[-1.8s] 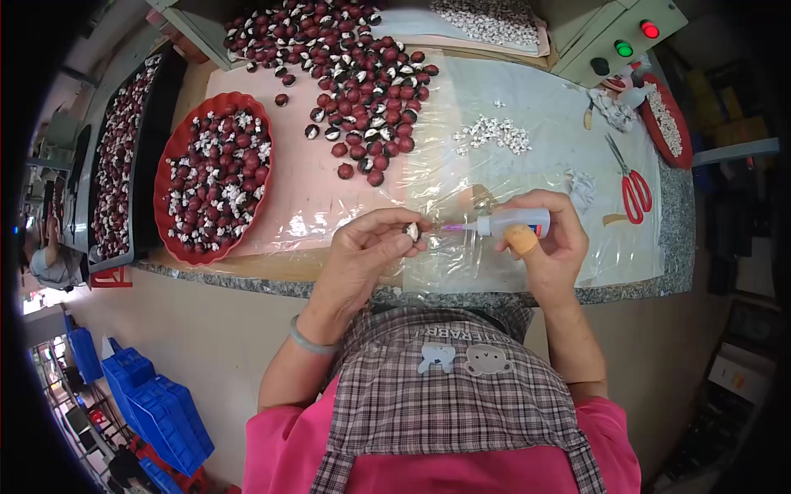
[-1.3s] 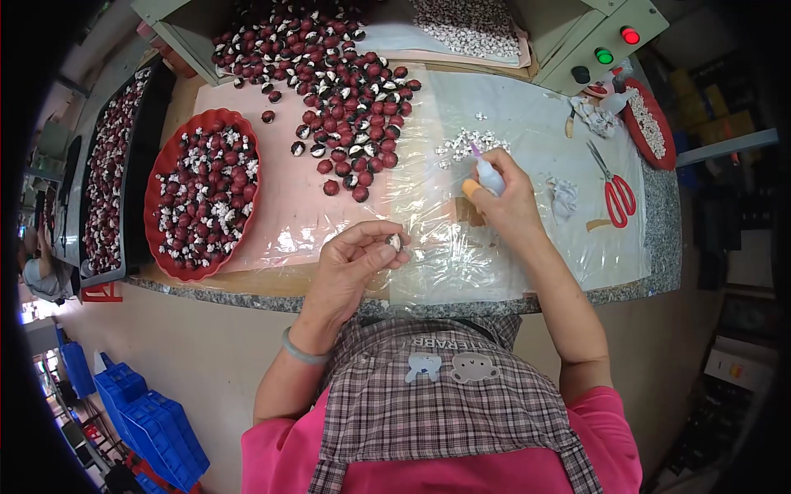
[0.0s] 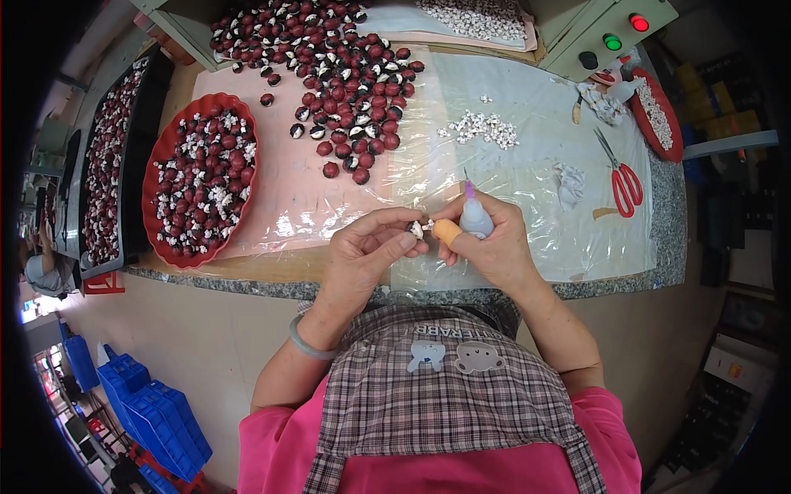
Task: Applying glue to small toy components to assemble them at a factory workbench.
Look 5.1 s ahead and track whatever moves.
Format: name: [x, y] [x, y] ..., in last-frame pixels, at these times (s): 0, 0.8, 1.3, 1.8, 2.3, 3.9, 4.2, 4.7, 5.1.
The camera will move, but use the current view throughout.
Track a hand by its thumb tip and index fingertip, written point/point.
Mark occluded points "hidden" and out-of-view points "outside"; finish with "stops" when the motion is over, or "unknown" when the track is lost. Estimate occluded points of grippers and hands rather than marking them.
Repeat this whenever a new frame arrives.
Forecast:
glue bottle with purple nozzle: [475, 216] [466, 229] [585, 199] [574, 211] [511, 231] [489, 279] [486, 276] [482, 278] [496, 270]
red, black and white toy ball: [417, 230] [371, 214] hidden hidden hidden hidden hidden hidden hidden
small white toy piece: [428, 226] [380, 214] hidden hidden hidden hidden hidden hidden hidden
crumpled white wiping cloth: [569, 184] [569, 184] [548, 192] [526, 202] [448, 220] [399, 227] [425, 247] [434, 258] [391, 213]
left hand: [410, 237]/[416, 214] [366, 225]/[367, 203] [238, 181]/[236, 153] [434, 231]/[446, 201] [436, 211]/[433, 198] [375, 221]/[390, 202] [402, 245]/[423, 222] [414, 256]/[429, 227] [380, 214]/[385, 186]
right hand: [440, 227]/[435, 220] [429, 240]/[431, 220] [564, 193]/[569, 182] [541, 211]/[546, 189] [495, 242]/[501, 217] [482, 270]/[460, 262] [477, 268]/[455, 258] [471, 275]/[453, 263] [487, 257]/[465, 255]

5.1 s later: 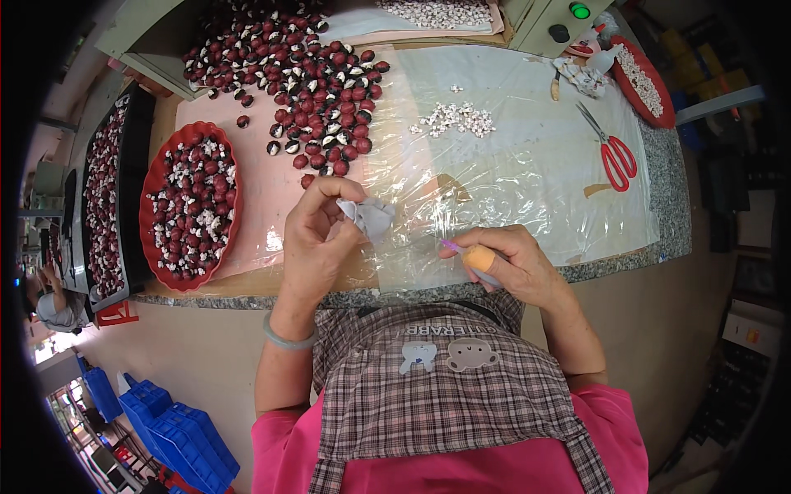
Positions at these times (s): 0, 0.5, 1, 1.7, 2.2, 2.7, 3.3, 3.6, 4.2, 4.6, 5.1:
glue bottle with purple nozzle: [480, 263] [495, 255] [491, 231] [544, 193] [550, 180] [579, 160] [579, 146] [577, 144] [579, 148] [580, 143] [571, 148]
crumpled white wiping cloth: [368, 217] [478, 183] [507, 180] stops
left hand: [357, 220]/[358, 192] [449, 215]/[467, 175] [401, 218]/[423, 199] [365, 234]/[386, 220] [341, 242]/[361, 227] [377, 264]/[393, 247] [348, 251]/[357, 232] [319, 259]/[325, 241] [192, 275]/[171, 265] [208, 294]/[196, 279] [359, 331]/[366, 319]
right hand: [469, 251]/[447, 251] [497, 248]/[465, 230] [491, 236]/[475, 207] [527, 202]/[519, 180] [534, 187]/[532, 161] [563, 164]/[568, 140] [570, 152]/[577, 124] [569, 148]/[575, 122] [569, 152]/[574, 124] [570, 153]/[589, 121] [466, 330]/[452, 321]

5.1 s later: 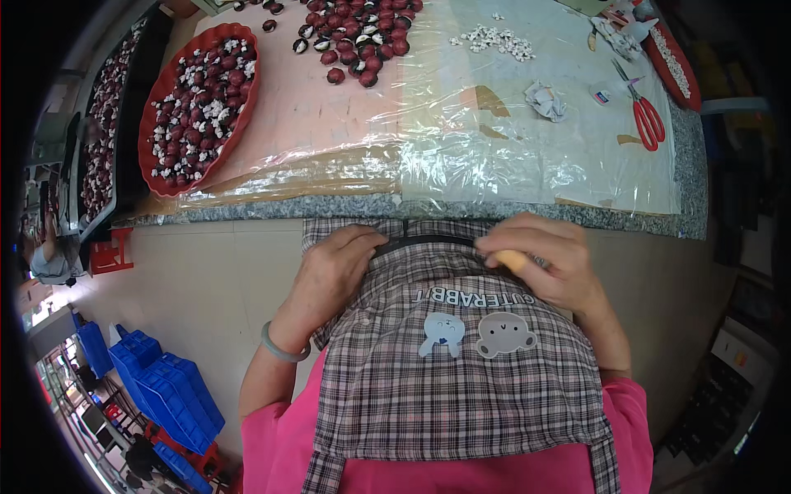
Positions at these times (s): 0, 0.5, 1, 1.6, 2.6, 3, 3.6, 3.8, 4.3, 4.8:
orange lighter: hidden hidden hidden hidden hidden hidden [396, 289] [501, 267] [552, 242] [533, 263]
left hand: [368, 253]/[379, 239] [375, 257]/[375, 255] [373, 263]/[374, 260] [378, 259]/[377, 259] [409, 250]/[410, 244] [421, 252]/[421, 247] [416, 261]/[417, 252] [404, 259]/[404, 252] [488, 274]/[512, 278] [454, 278]/[472, 258]
right hand: [500, 250]/[486, 235] [405, 264]/[401, 248] [412, 263]/[409, 251] [495, 286]/[492, 277] [457, 322]/[424, 305] [412, 261]/[402, 255] [427, 293]/[419, 283] [508, 280]/[493, 258] [539, 256]/[536, 228] [529, 276]/[512, 257]

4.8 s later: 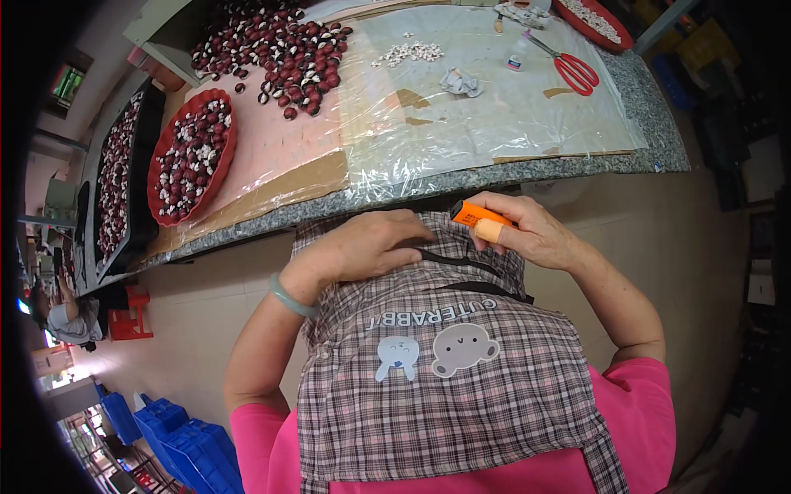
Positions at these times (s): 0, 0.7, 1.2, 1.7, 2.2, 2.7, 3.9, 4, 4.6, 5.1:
glue bottle with purple nozzle: [517, 56] [517, 56] [517, 56] [517, 56] [517, 56] [517, 56] [517, 56] [517, 56] [350, 238] [285, 244]
red lighter: hidden hidden hidden hidden hidden hidden [391, 143] [376, 153] [253, 252] [268, 277]
left hand: [417, 258]/[432, 237] [387, 237]/[390, 231] [455, 263]/[457, 263] [312, 279]/[318, 268] [297, 274]/[301, 267] [302, 278]/[310, 268] [404, 150]/[411, 138] [383, 159]/[398, 147] [258, 255]/[264, 242] [274, 265]/[278, 277]
right hand: [478, 227]/[461, 218] [436, 259]/[407, 243] [524, 165]/[509, 151] [553, 4]/outside [522, 13]/[522, 6] [520, 9]/[515, 3] [521, 63]/[538, 34] [518, 63]/[540, 36] [360, 243]/[341, 227] [290, 231]/[284, 236]

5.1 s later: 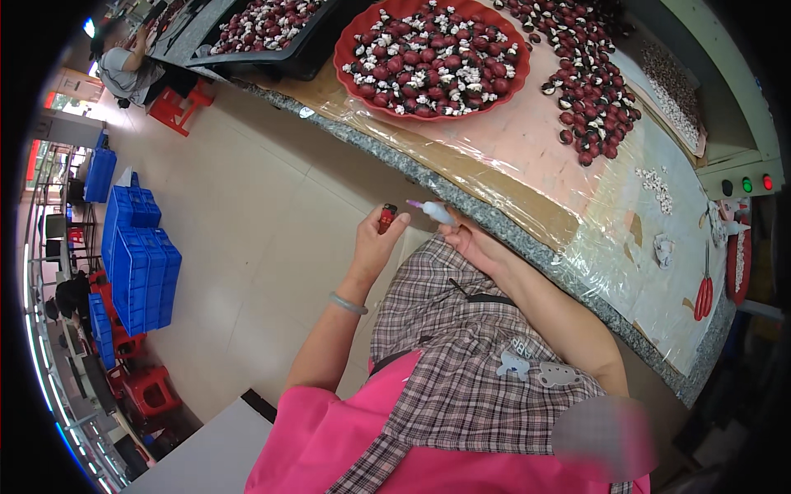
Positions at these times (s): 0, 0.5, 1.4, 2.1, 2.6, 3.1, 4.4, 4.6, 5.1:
red lighter: [387, 219] [401, 211] [403, 211] [402, 213] [402, 214] [401, 214] [394, 216] [368, 234] [361, 220]
left hand: [403, 215]/[395, 227] [417, 205]/[405, 224] [416, 208]/[406, 223] [416, 209]/[408, 224] [414, 210]/[407, 223] [416, 211]/[406, 222] [409, 215]/[400, 219] [386, 246]/[367, 220] [385, 220]/[368, 226]
right hand: [452, 206]/[438, 202] [475, 197]/[453, 200] [473, 199]/[451, 202] [468, 198]/[452, 200] stops

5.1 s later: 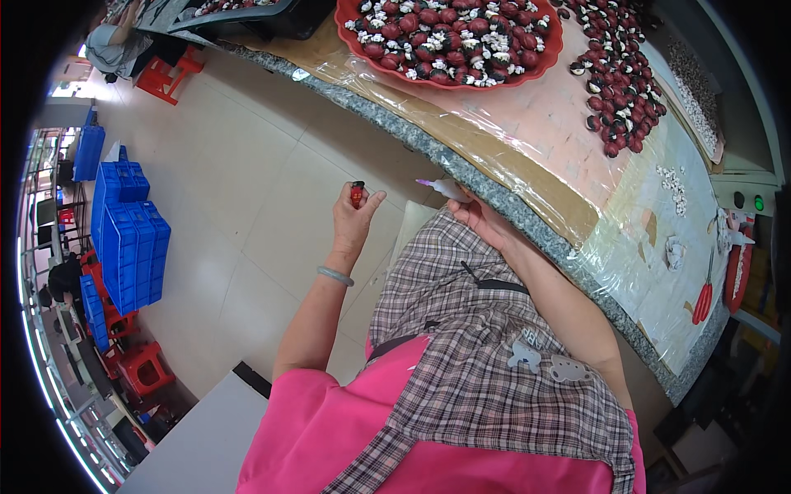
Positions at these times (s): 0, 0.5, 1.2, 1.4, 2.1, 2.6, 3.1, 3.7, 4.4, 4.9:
glue bottle with purple nozzle: [449, 190] [447, 197] [447, 201] [437, 216] [583, 276] [663, 285] [681, 305] [681, 338] [672, 279] [670, 265]
red lighter: [357, 194] [348, 202] [339, 200] [329, 199] [472, 189] [530, 131] [625, 204] [698, 263] stops
red, black and white toy ball: [611, 149] [611, 149] [611, 149] [611, 149] [611, 149] [611, 149] [611, 149] [611, 149] [606, 162] [623, 227]
left hand: [383, 194]/[364, 200] [370, 193]/[358, 193] [361, 190]/[355, 188] [348, 192]/[344, 195] [464, 194]/[483, 176] [521, 137]/[541, 119] [631, 218]/[642, 205] [682, 245]/[691, 240] [601, 169]/[611, 163] [616, 230]/[625, 208]
right hand: [471, 177]/[454, 176] [461, 183]/[448, 181] [461, 187]/[445, 186] [455, 197]/[432, 200] [608, 278]/[580, 249] [678, 298]/[667, 264] [692, 321]/[684, 286] [691, 350]/[686, 321] [687, 290]/[677, 260] [687, 274]/[675, 246]

